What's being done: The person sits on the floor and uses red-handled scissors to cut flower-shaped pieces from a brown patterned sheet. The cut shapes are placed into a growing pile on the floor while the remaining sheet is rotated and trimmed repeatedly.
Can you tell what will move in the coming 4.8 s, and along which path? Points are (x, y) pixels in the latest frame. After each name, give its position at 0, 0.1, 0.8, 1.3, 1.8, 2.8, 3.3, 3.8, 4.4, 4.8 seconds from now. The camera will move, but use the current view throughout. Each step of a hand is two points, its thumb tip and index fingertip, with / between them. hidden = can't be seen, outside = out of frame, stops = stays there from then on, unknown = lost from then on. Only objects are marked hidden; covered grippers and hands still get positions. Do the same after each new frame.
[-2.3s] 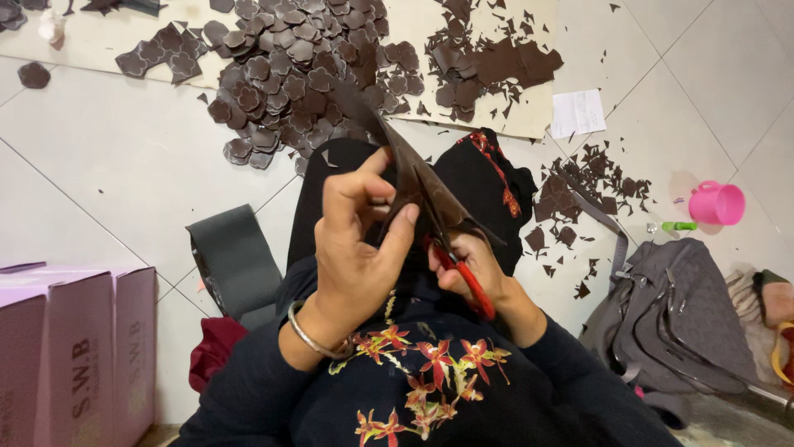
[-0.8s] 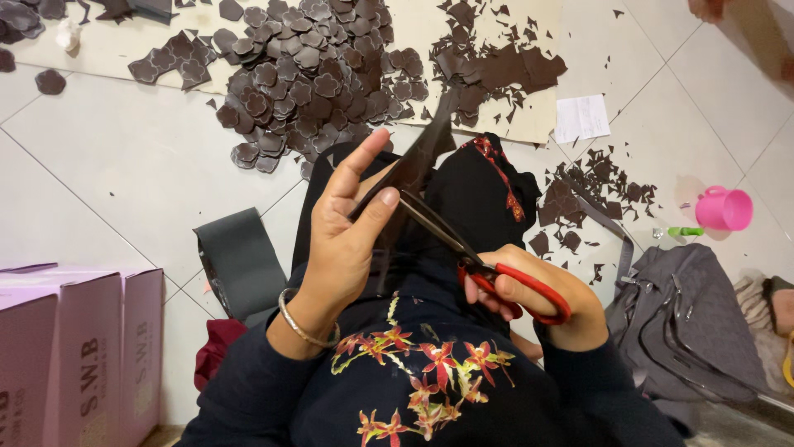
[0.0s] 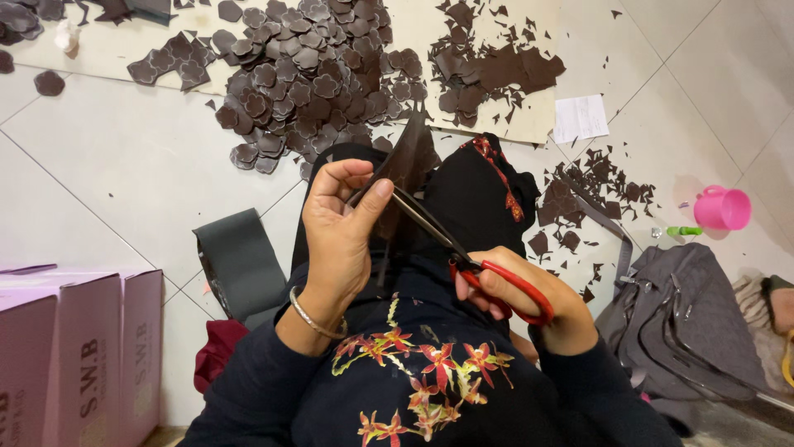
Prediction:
red-handled scissors: (464, 258) (462, 258) (451, 258) (445, 257) (449, 259) (470, 270) (464, 250) (479, 204) (512, 176) (607, 174)
brown flower-patterned sheet: (402, 174) (401, 174) (398, 172) (405, 171) (401, 171) (414, 190) (403, 172) (357, 146) (402, 125) (447, 142)
left hand: (386, 188)/(367, 168) (385, 188)/(366, 168) (384, 187)/(368, 170) (379, 184)/(369, 169) (374, 188)/(365, 175) (407, 222)/(398, 184) (388, 192)/(381, 173) (335, 183)/(336, 148) (315, 196)/(355, 171) (386, 233)/(421, 217)
right hand: (487, 272)/(470, 299) (487, 276)/(468, 303) (474, 264)/(450, 298) (467, 279)/(436, 287) (469, 292)/(441, 282) (505, 301)/(457, 289) (492, 286)/(455, 272) (482, 223)/(449, 229) (454, 193)/(474, 181) (516, 179)/(551, 169)

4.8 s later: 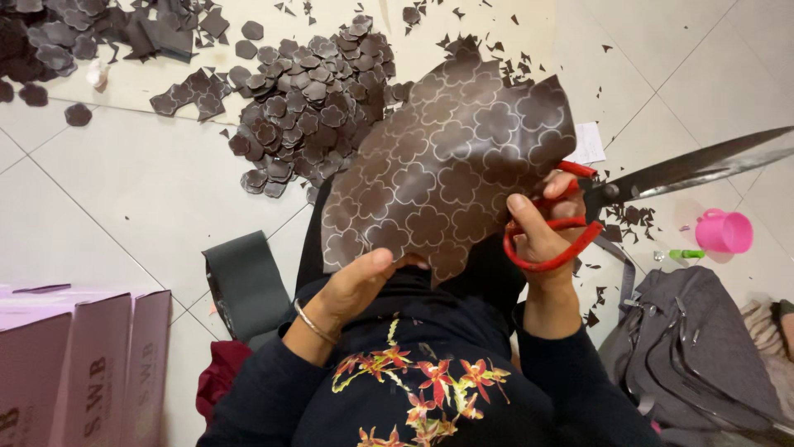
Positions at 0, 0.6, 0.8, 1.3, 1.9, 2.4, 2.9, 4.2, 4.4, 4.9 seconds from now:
red-handled scissors: (602, 197) (464, 273) (446, 285) (441, 271) (438, 270) (439, 273) (440, 279) (459, 272) (465, 271) (467, 271)
brown flower-patterned sheet: (447, 168) (340, 173) (339, 171) (363, 188) (359, 192) (357, 190) (364, 188) (370, 190) (374, 190) (386, 187)
left hand: (388, 254)/(422, 239) (381, 218)/(387, 204) (383, 219)/(393, 202) (416, 241)/(432, 275) (405, 237)/(421, 269) (403, 240)/(417, 253) (406, 243)/(423, 275) (405, 251)/(417, 238) stops
right hand: (515, 202)/(548, 193) (480, 314)/(452, 287) (457, 320)/(440, 299) (449, 306)/(423, 277) (445, 306)/(422, 282) (444, 304)/(427, 285) (453, 313)/(429, 293) (475, 304)/(460, 287) (479, 302)/(459, 283) (489, 302)/(449, 264)

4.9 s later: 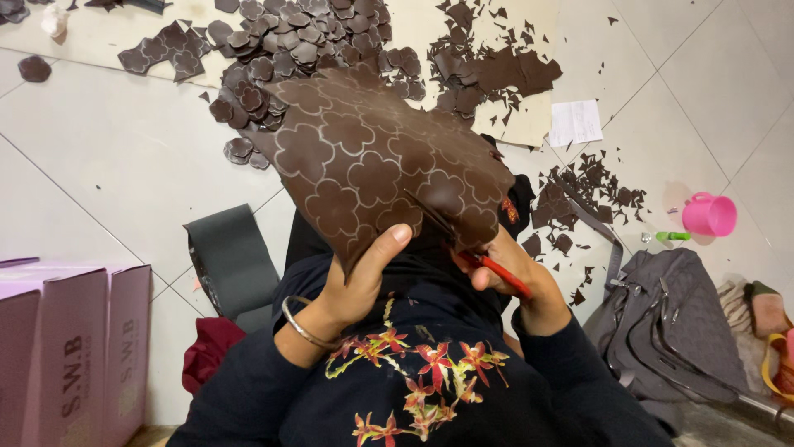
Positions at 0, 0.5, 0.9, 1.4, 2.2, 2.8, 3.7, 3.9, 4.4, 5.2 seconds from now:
red-handled scissors: (463, 251) (460, 258) (450, 259) (450, 259) (442, 255) (487, 280) (458, 257) stops
brown flower-patterned sheet: (382, 161) (394, 165) (396, 161) (399, 164) (390, 155) (361, 140) (400, 159) (405, 160) (429, 155) (441, 158)
left hand: (399, 234)/(413, 220) (401, 235)/(415, 219) (396, 232)/(411, 218) (395, 238)/(409, 214) (412, 207)/(397, 168) (357, 168)/(364, 153) (371, 174)/(377, 159) (389, 173)/(388, 174) (394, 174)/(396, 170) (401, 183)/(409, 167)
right hand: (486, 283)/(444, 243) (491, 290)/(445, 256) (477, 291)/(436, 267) (479, 296)/(450, 286) (439, 287)/(439, 274) (530, 311)/(472, 307) (489, 268)/(464, 298) (485, 262)/(456, 293) (474, 278)/(447, 279) (478, 291)/(454, 283)

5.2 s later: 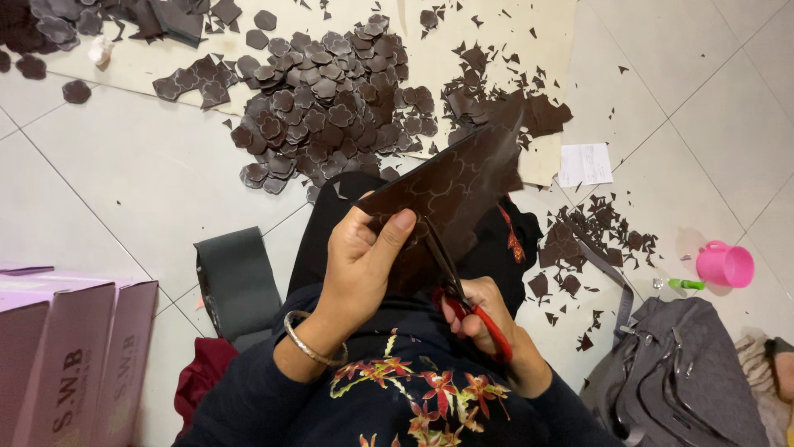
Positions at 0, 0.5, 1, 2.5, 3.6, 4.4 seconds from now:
brown flower-patterned sheet: (447, 196) (445, 204) (446, 202) (457, 211) (432, 211) (420, 203)
left hand: (406, 218)/(416, 203) (408, 224)/(408, 230) (408, 223)/(411, 224) (414, 228)/(403, 241) (403, 235)/(398, 234) (403, 238)/(411, 203)

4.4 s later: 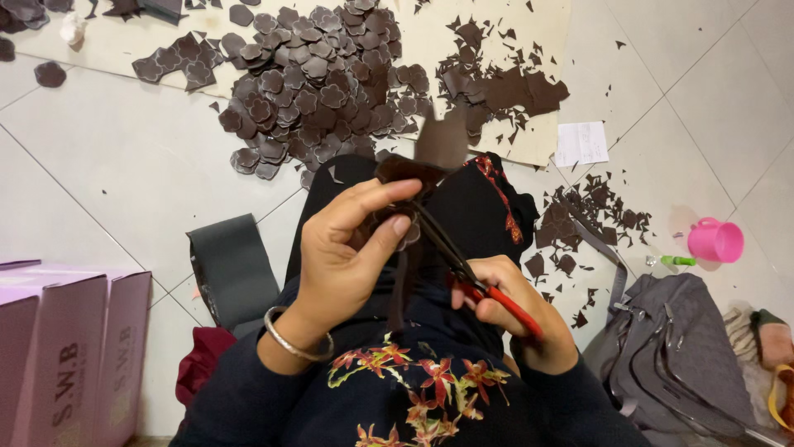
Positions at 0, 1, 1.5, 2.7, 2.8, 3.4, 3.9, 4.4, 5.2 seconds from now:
red-handled scissors: (469, 279) (462, 287) (456, 282) (452, 288) (451, 288) (455, 275) (466, 242) (463, 238) (504, 206)
brown flower-patterned sheet: (419, 186) (412, 199) (401, 201) (395, 207) (395, 205) (390, 184) (350, 157) (338, 158) (431, 179)
left hand: (403, 222)/(410, 186) (399, 235)/(416, 194) (394, 232)/(417, 191) (393, 247)/(422, 200) (392, 247)/(423, 203) (385, 234)/(397, 164) (321, 157)/(306, 133) (373, 195)/(347, 145) (428, 263)/(438, 229)
right hand: (490, 313)/(464, 307) (483, 314)/(467, 319) (477, 297)/(455, 317) (492, 302)/(463, 330) (491, 305)/(464, 330) (500, 295)/(467, 319) (474, 253)/(462, 282) (463, 250)/(455, 271) (457, 239)/(454, 216)

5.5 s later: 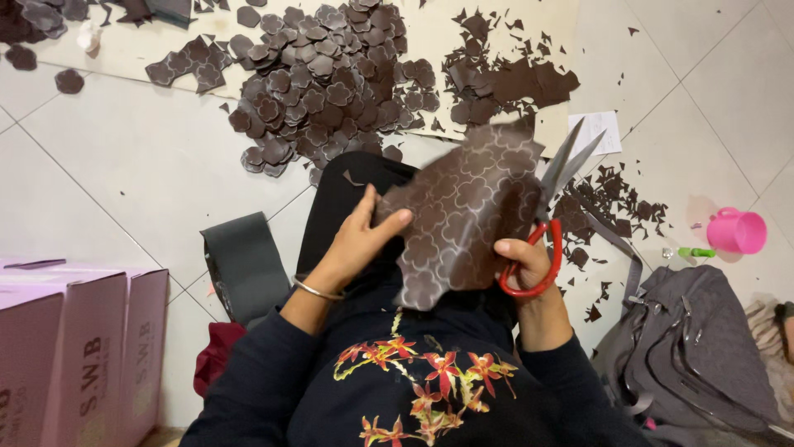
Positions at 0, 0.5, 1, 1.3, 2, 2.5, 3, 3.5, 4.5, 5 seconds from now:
red-handled scissors: (543, 205) (533, 203) (540, 201) (542, 200) (539, 199) (542, 199) (525, 201) (467, 234) (465, 245) (467, 249)
brown flower-patterned sheet: (469, 211) (437, 193) (466, 207) (468, 212) (469, 212) (468, 217) (446, 202) stops
small brown flower cutout: hidden hidden hidden hidden (278, 105) (331, 93) (398, 166) (437, 206) (437, 212) (434, 212)
left hand: (406, 217)/(375, 187) (366, 195)/(365, 180) (303, 178)/(298, 153) (303, 171)/(294, 153) (293, 102)/(272, 88) (320, 105)/(308, 89) (398, 167)/(390, 148) (440, 209)/(429, 192) stops
right hand: (502, 245)/(491, 210) (490, 240)/(492, 212) (501, 236)/(502, 220) (499, 235)/(503, 230) (499, 232)/(500, 221) (505, 236)/(500, 211) (509, 233)/(494, 200) (488, 300)/(431, 236) (508, 304)/(432, 258) (514, 302)/(437, 261)

